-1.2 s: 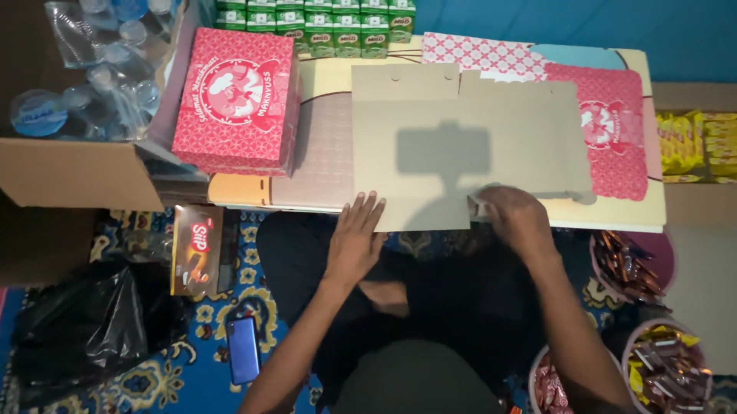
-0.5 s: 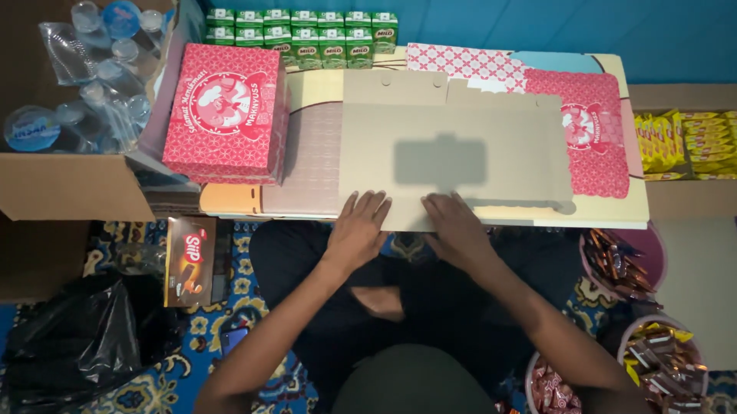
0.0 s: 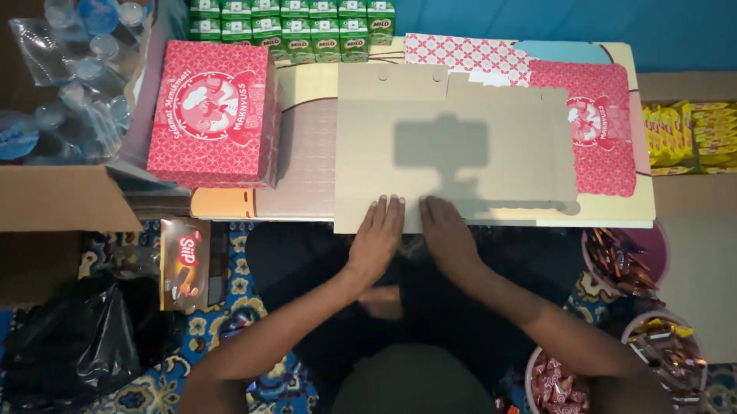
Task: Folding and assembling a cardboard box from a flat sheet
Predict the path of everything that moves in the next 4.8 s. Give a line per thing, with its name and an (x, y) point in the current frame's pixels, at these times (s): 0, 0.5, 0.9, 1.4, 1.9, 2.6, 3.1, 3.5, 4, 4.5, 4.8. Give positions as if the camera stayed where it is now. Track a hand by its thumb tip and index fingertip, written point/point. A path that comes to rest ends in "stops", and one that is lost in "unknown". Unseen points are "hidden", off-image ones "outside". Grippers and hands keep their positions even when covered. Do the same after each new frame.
left hand: (395, 226)/(402, 203) (388, 211)/(393, 196) (395, 214)/(400, 201) (400, 206)/(401, 197) (399, 203)/(401, 199) (386, 215)/(392, 200) (379, 205)/(387, 199) (377, 205)/(385, 200) (384, 218)/(394, 199) (393, 206)/(400, 195) (397, 208)/(403, 196)
right hand: (429, 229)/(421, 201) (431, 221)/(421, 200) (418, 232)/(413, 205) (422, 228)/(413, 200) (424, 224)/(417, 203) (444, 220)/(430, 202) (446, 214)/(435, 200) (453, 218)/(442, 202) (452, 219)/(445, 200) (439, 216)/(432, 201) (436, 223)/(428, 204)

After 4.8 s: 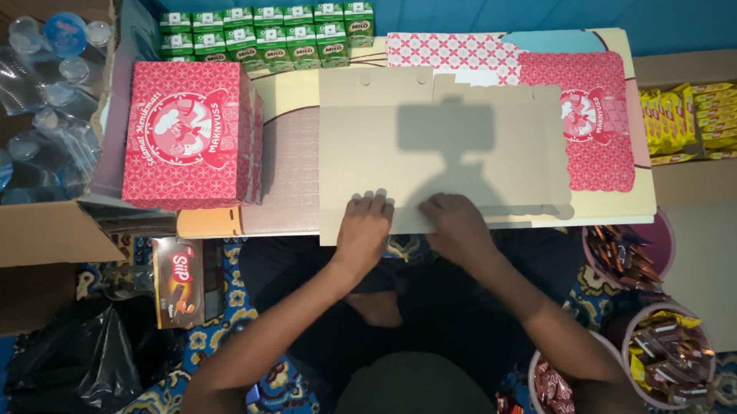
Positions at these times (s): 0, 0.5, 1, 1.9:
left hand: (386, 219)/(391, 206) (386, 215)/(391, 203) (373, 217)/(380, 207) (358, 211)/(363, 207)
right hand: (428, 229)/(420, 210) (415, 218)/(408, 206) (416, 218)/(410, 208) (435, 223)/(425, 210)

